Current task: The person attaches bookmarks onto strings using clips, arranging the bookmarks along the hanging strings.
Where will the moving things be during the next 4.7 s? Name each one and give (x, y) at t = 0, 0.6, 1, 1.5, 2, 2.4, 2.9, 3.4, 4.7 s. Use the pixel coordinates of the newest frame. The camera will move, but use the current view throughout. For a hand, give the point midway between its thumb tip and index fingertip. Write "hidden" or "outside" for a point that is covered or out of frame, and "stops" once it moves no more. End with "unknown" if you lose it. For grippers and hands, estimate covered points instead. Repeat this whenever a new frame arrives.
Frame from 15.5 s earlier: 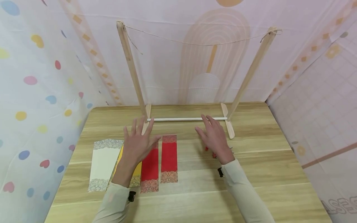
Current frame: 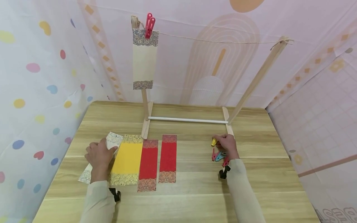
cream bookmark with patterned ends: (103, 157) (102, 156) (101, 153) (110, 132) (123, 120) (130, 114) (141, 105) (148, 93) (156, 65)
yellow plastic clip: (214, 142) (214, 139) (214, 133) (216, 123) (214, 107) (212, 91) (206, 69) (198, 55) (170, 34)
left hand: (104, 143) (100, 140) (94, 136) (99, 120) (109, 112) (118, 103) (126, 93) (134, 83) (142, 58)
right hand: (206, 137) (208, 135) (210, 129) (211, 119) (211, 104) (209, 87) (205, 66) (196, 52) (169, 29)

